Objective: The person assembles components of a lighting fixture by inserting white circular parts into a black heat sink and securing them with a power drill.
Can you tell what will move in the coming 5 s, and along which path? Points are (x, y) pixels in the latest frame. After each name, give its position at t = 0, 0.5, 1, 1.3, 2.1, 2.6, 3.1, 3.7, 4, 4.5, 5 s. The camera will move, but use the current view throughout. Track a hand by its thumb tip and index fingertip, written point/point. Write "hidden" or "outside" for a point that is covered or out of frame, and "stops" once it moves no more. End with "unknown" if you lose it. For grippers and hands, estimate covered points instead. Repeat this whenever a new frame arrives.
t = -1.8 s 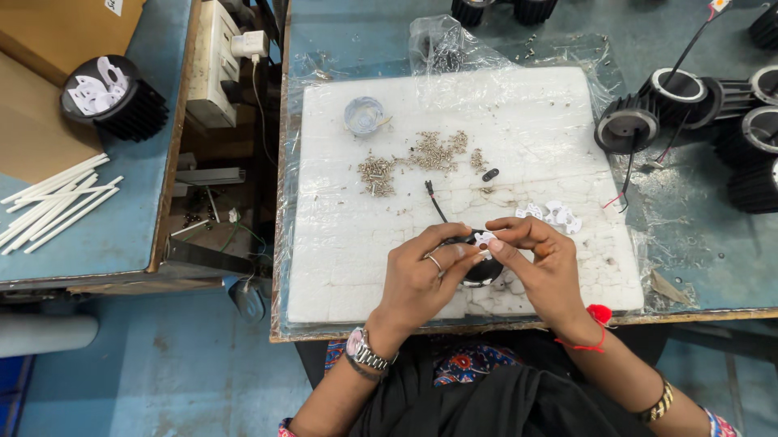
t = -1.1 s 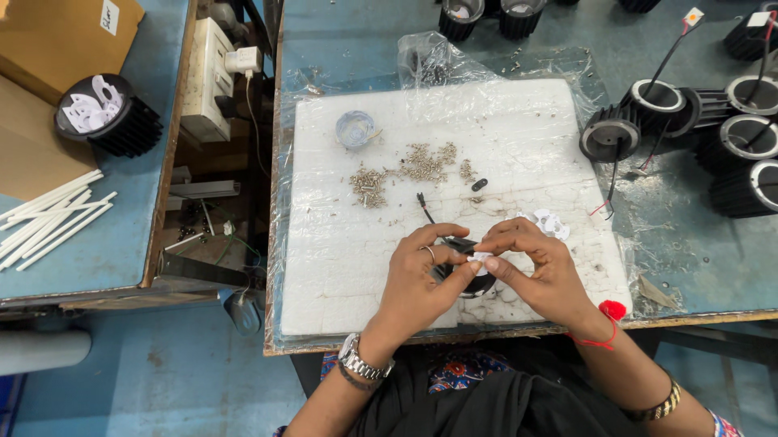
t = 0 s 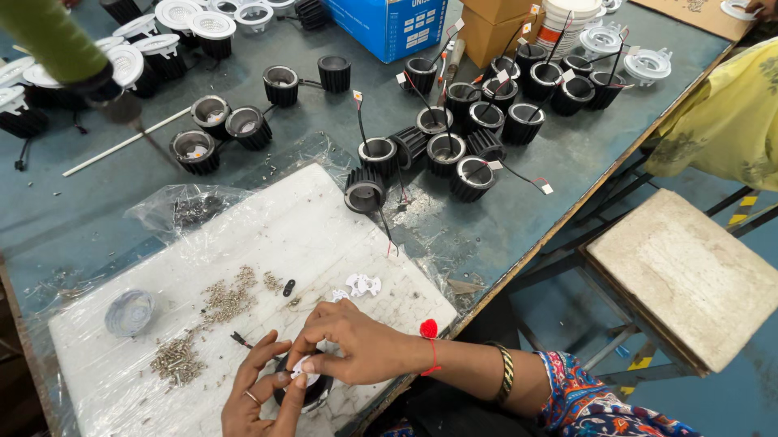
small wooden paste applicator stick: hidden hidden hidden hidden hidden hidden hidden (106, 315) (117, 313) (122, 312) (137, 316)
left hand: (302, 376)/(296, 381) (296, 379)/(291, 381) (295, 380)/(290, 386) (288, 386)/(283, 386) (302, 389)/(291, 388) (294, 383)/(289, 383) (297, 375)/(299, 371) stops
right hand: (304, 377)/(295, 375) (303, 378)/(292, 377) (301, 377)/(292, 375) (296, 381)/(287, 382) (302, 380)/(295, 383) (289, 305)/(276, 295) (174, 306)/(150, 288) (122, 284)/(128, 280) (128, 281)/(135, 277) (154, 284)/(158, 284) (164, 290)/(167, 285)

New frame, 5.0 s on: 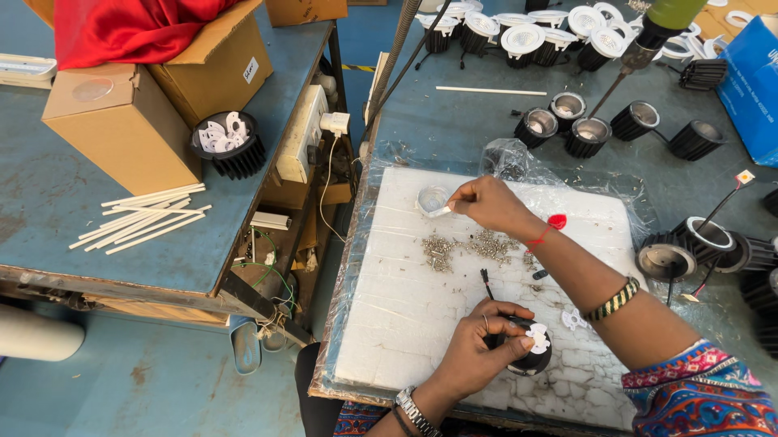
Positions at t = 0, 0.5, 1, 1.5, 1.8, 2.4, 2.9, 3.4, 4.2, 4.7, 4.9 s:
small wooden paste applicator stick: (441, 211) (490, 199) (568, 328) (550, 337) (546, 348) (567, 340) (550, 342) (551, 332) (529, 255) (448, 221) (448, 221)
right hand: (454, 207)/(454, 206) (506, 208)/(498, 201) (594, 336)/(585, 323) (566, 353)/(560, 336) (571, 355)/(563, 346) (585, 345)/(583, 340) (572, 347)/(566, 337) (570, 341)/(566, 329) (541, 264)/(534, 256) (492, 243)/(486, 216) (531, 364)/(519, 305)

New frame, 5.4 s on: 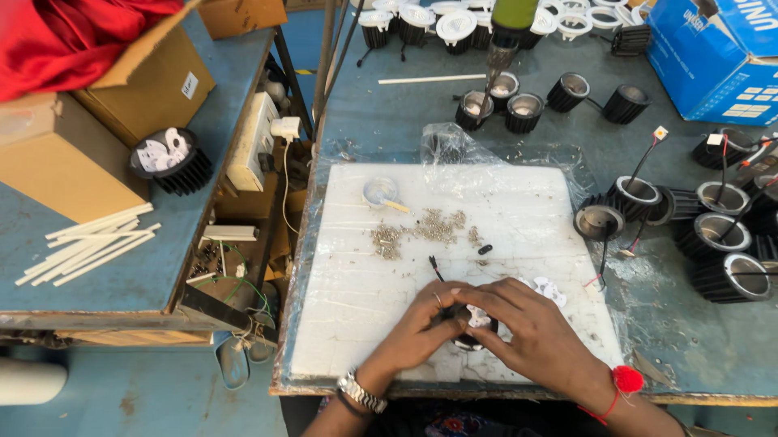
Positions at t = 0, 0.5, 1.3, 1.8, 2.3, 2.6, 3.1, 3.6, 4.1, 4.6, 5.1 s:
left hand: (464, 324)/(474, 302) (468, 322)/(479, 311) (470, 319)/(474, 309) (463, 329)/(463, 323) (455, 329)/(454, 324) (457, 329)/(456, 325) (454, 332)/(457, 323) (467, 320)/(463, 314) (476, 312)/(478, 304) (445, 353)/(461, 331) (451, 336)/(444, 333)
right hand: (473, 335)/(460, 292) (476, 336)/(470, 298) (475, 327)/(483, 297) (467, 341)/(479, 305) (457, 357)/(480, 286) (451, 351)/(479, 285) (451, 351)/(484, 282) (463, 352)/(490, 300) (475, 349)/(478, 316) (474, 349)/(478, 318) (474, 350)/(480, 323)

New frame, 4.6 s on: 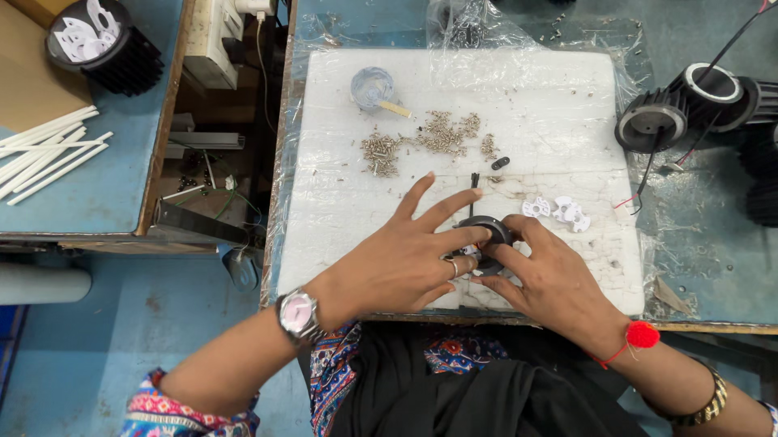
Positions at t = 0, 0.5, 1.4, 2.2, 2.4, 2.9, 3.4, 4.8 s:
left hand: (447, 291)/(467, 267) (456, 269)/(448, 265) (459, 265)/(443, 261) (458, 261)/(470, 258) (458, 273)/(467, 267) (463, 268)/(476, 263) (461, 280)/(477, 264) (459, 276)/(462, 260)
right hand: (481, 282)/(489, 249) (481, 283)/(490, 254) (503, 276)/(510, 232) (605, 147)/(636, 85) outside outside outside outside/(720, 6)

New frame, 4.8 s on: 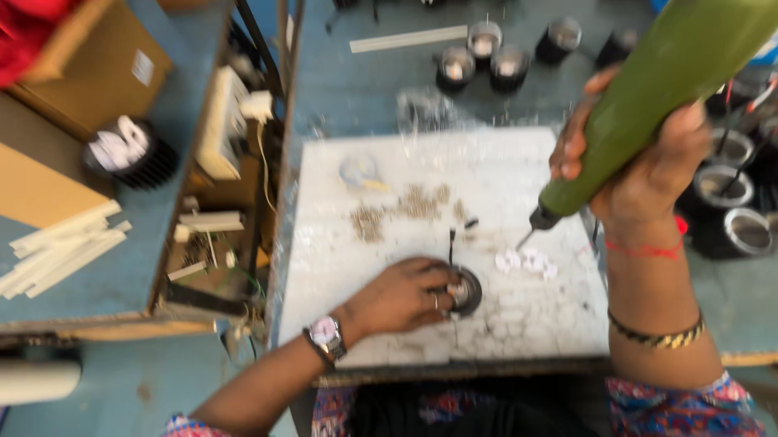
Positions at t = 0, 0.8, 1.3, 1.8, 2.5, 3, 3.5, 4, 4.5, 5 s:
green power screwdriver: (650, 91) (585, 85) (556, 68) (545, 75) (615, 122) (573, 254) (563, 240) (558, 237) (575, 233) (575, 203)
left hand: (444, 320)/(445, 304) (445, 318)/(448, 302) (446, 318)/(446, 306) (446, 319)/(445, 305) (456, 324)/(445, 300) (461, 330)/(445, 292) (456, 310)/(450, 295) (458, 311)/(453, 290) (453, 314)/(449, 293) (452, 317)/(454, 294)
right hand: (703, 115)/(594, 102) (617, 106)/(547, 76) (601, 78)/(539, 57) (584, 80)/(526, 62) (675, 120)/(607, 114) (624, 233)/(623, 246) (615, 206)/(609, 235) (605, 201)/(600, 234) (643, 207)/(625, 223) (664, 240)/(584, 159)

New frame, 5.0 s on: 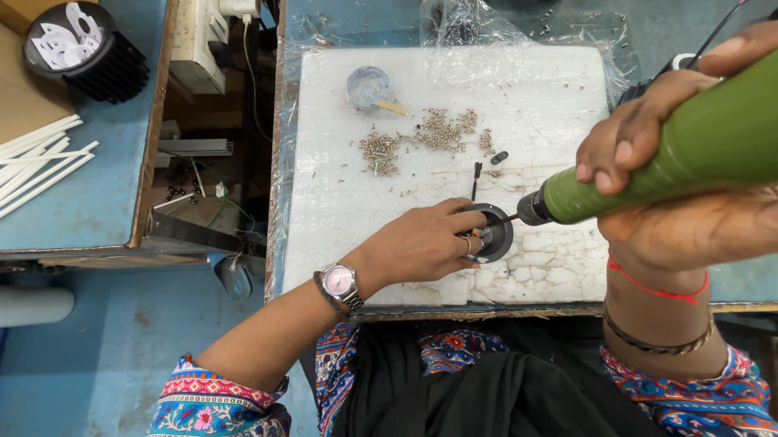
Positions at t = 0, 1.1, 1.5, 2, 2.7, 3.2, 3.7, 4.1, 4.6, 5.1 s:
green power screwdriver: (681, 148) outside outside outside outside outside outside outside outside outside
left hand: (473, 273)/(475, 248) (479, 276)/(478, 255) (489, 273)/(477, 257) (496, 217)/(484, 198) (463, 176)/(458, 173) (458, 184)/(449, 179) (460, 186)/(454, 179) (459, 188)/(457, 178) (464, 191)/(457, 181) (466, 189)/(455, 181)
right hand: outside/(696, 88) outside outside outside outside outside outside outside outside outside

